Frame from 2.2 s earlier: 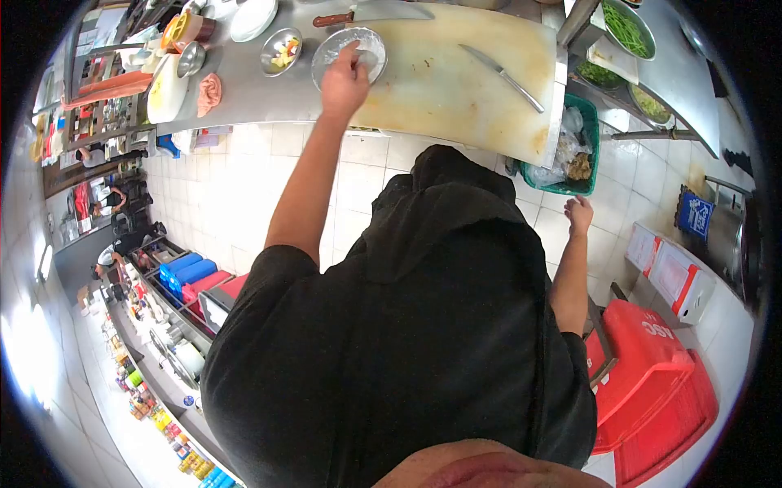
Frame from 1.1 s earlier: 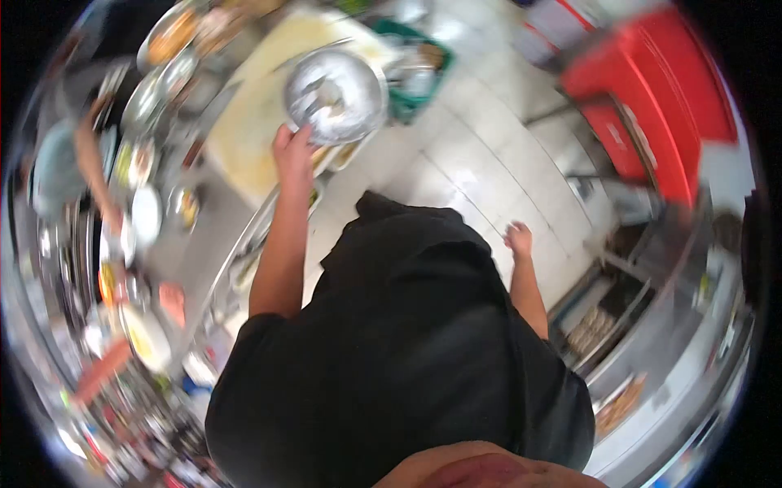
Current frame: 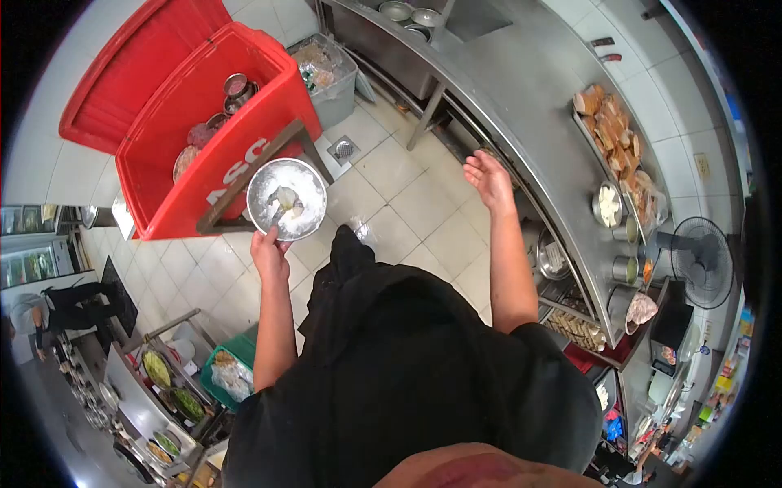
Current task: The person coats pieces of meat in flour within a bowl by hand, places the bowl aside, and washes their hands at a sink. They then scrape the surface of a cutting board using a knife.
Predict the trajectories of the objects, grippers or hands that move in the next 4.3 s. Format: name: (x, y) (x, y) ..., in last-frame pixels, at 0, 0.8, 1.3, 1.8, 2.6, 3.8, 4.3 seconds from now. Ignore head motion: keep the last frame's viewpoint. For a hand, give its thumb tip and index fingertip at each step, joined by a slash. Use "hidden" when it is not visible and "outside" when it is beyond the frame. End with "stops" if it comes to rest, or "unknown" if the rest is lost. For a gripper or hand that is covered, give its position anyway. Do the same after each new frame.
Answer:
steel bowl with flour: (287, 199) (285, 40) (309, 16) (324, 9) (316, 3) (246, 148) (237, 235)
left hand: (275, 227)/(273, 222) (276, 51)/(271, 48) (306, 20)/(297, 21) (313, 14)/(311, 14) (307, 12)/(305, 12) (257, 171)/(255, 172) (251, 251)/(248, 252)
right hand: (484, 155)/(477, 153) outside outside outside outside (236, 43)/(231, 45) (215, 127)/(214, 126)

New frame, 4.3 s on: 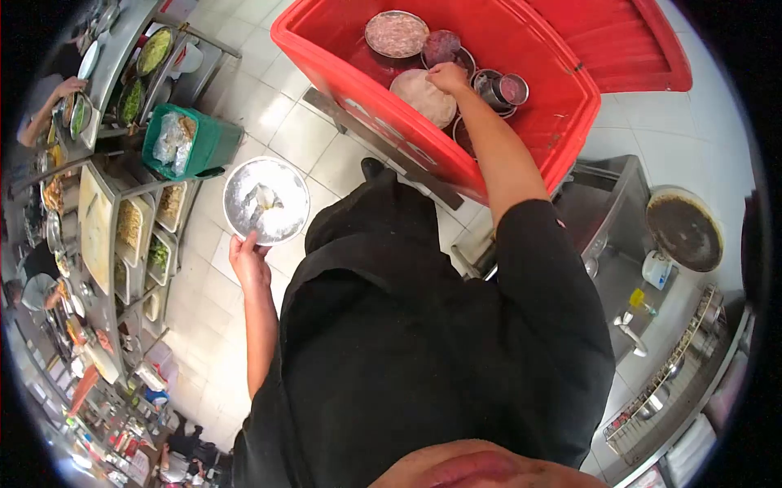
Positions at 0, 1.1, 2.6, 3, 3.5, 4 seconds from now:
steel bowl with flour: (266, 200) (291, 44) (363, 58) (372, 63) (378, 47) (359, 24)
white pieces of raw squid: hidden (469, 53) hidden hidden hidden (376, 35)
left hand: (252, 231)/(250, 228) (255, 64)/(257, 57) (320, 75)/(331, 67) (331, 70)/(337, 66) (334, 57)/(340, 46) (320, 43)/(321, 33)
right hand: (426, 77)/(428, 73) (467, 54)/(467, 47) (357, 74)/(364, 68) (340, 87)/(347, 79) (386, 52)/(385, 40) (456, 19)/(460, 27)

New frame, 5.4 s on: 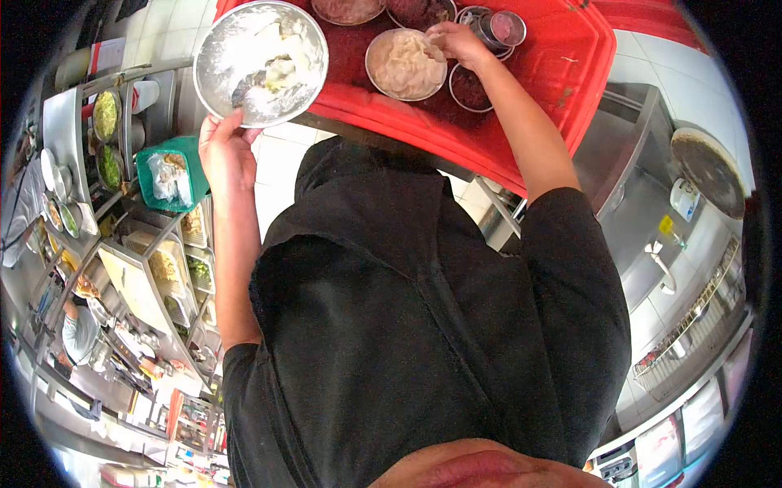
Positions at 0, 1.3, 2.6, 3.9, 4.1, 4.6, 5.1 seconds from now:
steel bowl with flour: (262, 63) (264, 70) (267, 76) (263, 295) (243, 287) (201, 275) (197, 315)
white pieces of raw squid: (286, 67) (289, 70) (283, 83) hidden hidden hidden hidden
pale pink raw meat slices: (433, 44) (444, 47) (253, 16) (260, 289) (235, 289) (201, 276) (200, 324)
left hand: (238, 112)/(230, 103) (239, 116)/(234, 112) (247, 123)/(243, 121) (271, 306)/(268, 307) (253, 299)/(251, 300) (217, 287)/(217, 289) (212, 320)/(212, 322)
right hand: (432, 39)/(426, 35) (452, 37)/(447, 33) (276, 9)/(239, 6) (267, 292)/(259, 288) (240, 290)/(232, 287) (216, 277)/(203, 278) (192, 322)/(193, 325)

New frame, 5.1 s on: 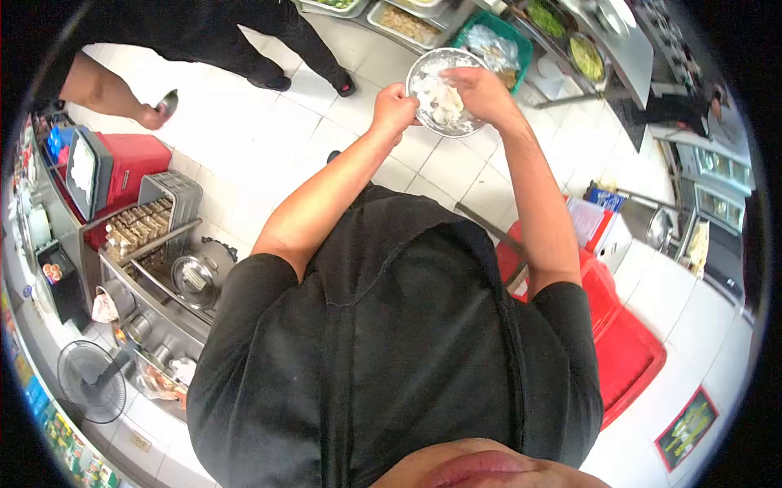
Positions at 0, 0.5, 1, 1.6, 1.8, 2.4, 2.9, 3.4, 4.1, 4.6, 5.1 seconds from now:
steel bowl with flour: (450, 93) (320, 24) outside outside outside (135, 19) (101, 41) (101, 36) (106, 28) (120, 12) (123, 6)
pale pink raw meat slices: (445, 98) hidden hidden outside outside (118, 14) (93, 42) (101, 36) (107, 28) (121, 12) (123, 5)
left hand: (419, 101)/(417, 101) (291, 42)/(295, 38) outside outside outside (129, 37)/(126, 39) (97, 54)/(98, 53) (96, 49)/(97, 48) (98, 38)/(96, 39) (111, 20)/(111, 20) (114, 15)/(111, 16)
right hand: (463, 93)/(445, 79) (314, 34)/(310, 27) outside outside outside (137, 27)/(135, 28) (90, 39)/(90, 43) unknown

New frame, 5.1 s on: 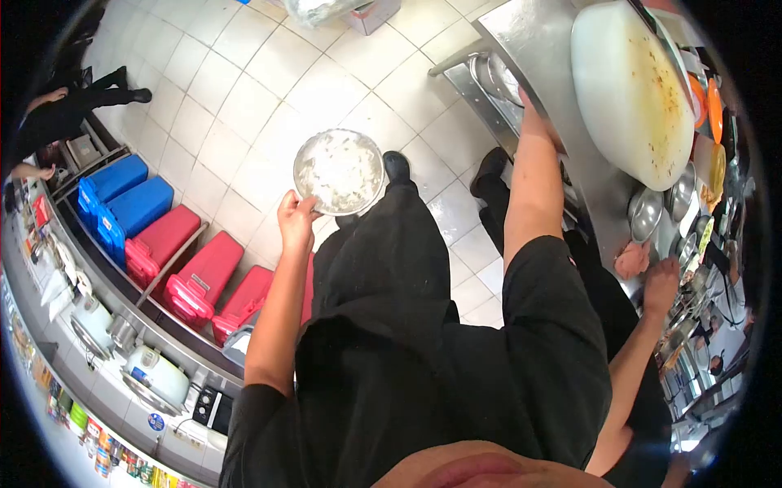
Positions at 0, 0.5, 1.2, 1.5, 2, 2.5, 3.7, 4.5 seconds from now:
steel bowl with flour: (338, 172) (317, 212) (378, 298) (469, 367) (510, 397) (552, 386) (565, 356) (530, 324)
pale pink raw meat slices: (341, 173) (317, 213) hidden hidden hidden hidden (565, 356) (530, 324)
handful of flour: hidden (432, 153) (362, 304) (469, 364) hidden hidden hidden hidden
left hand: (313, 198)/(305, 202) (292, 229)/(289, 228) (345, 295)/(342, 299) (448, 362)/(446, 365) (508, 391)/(510, 391) (551, 378)/(551, 379) (555, 360)/(553, 363) (522, 333)/(522, 332)
right hand: (548, 73)/(544, 65) (437, 155)/(434, 138) (357, 319)/(365, 292) (465, 372)/(474, 360) (500, 396)/(503, 391) (548, 383)/(554, 378) (588, 351)/(587, 347) (572, 285)/(571, 280)

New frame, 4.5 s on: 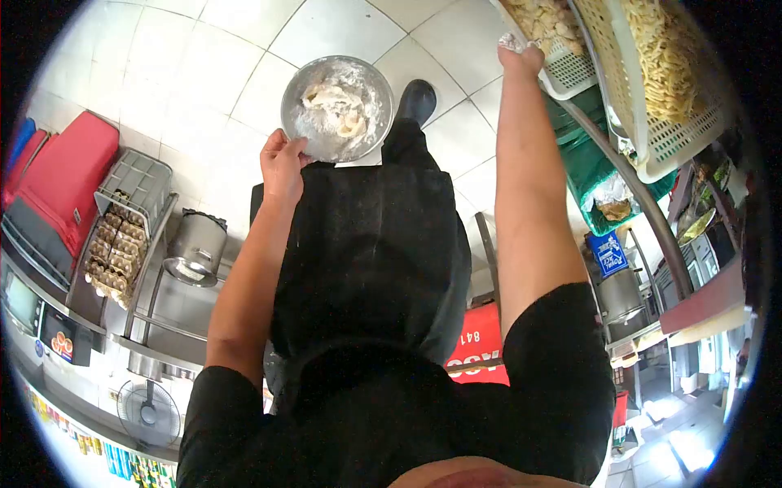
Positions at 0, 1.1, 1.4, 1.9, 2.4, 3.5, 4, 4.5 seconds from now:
steel bowl with flour: (337, 109) (339, 92) (363, 71) (368, 64) (392, 58) (398, 70) (407, 76) (404, 82)
pale pink raw meat slices: (335, 107) (336, 90) (360, 67) (368, 70) (394, 64) (398, 75) (407, 81) (401, 87)
white plastic basket of fried pieces: (550, 39) (498, 27) (498, 27) (515, 36) (508, 39) (497, 32) stops
golden fried piece: hidden (505, 43) (473, 58) (352, 51) (382, 42) (384, 54) (396, 60) (392, 66)
left hand: (302, 141)/(301, 135) (308, 118)/(302, 121) (328, 92)/(320, 97) (334, 83)/(328, 87) (359, 70)/(353, 73) (364, 85)/(362, 85) (375, 90)/(374, 88) (370, 97)/(369, 95)
right hand: (531, 43)/(525, 32) (494, 36)/(512, 33) (478, 60)/(482, 54) (536, 13)/(559, 13) (528, 23)/(562, 22) (479, 31)/(477, 26) (499, 38)/(508, 28) (490, 50)/(506, 42)

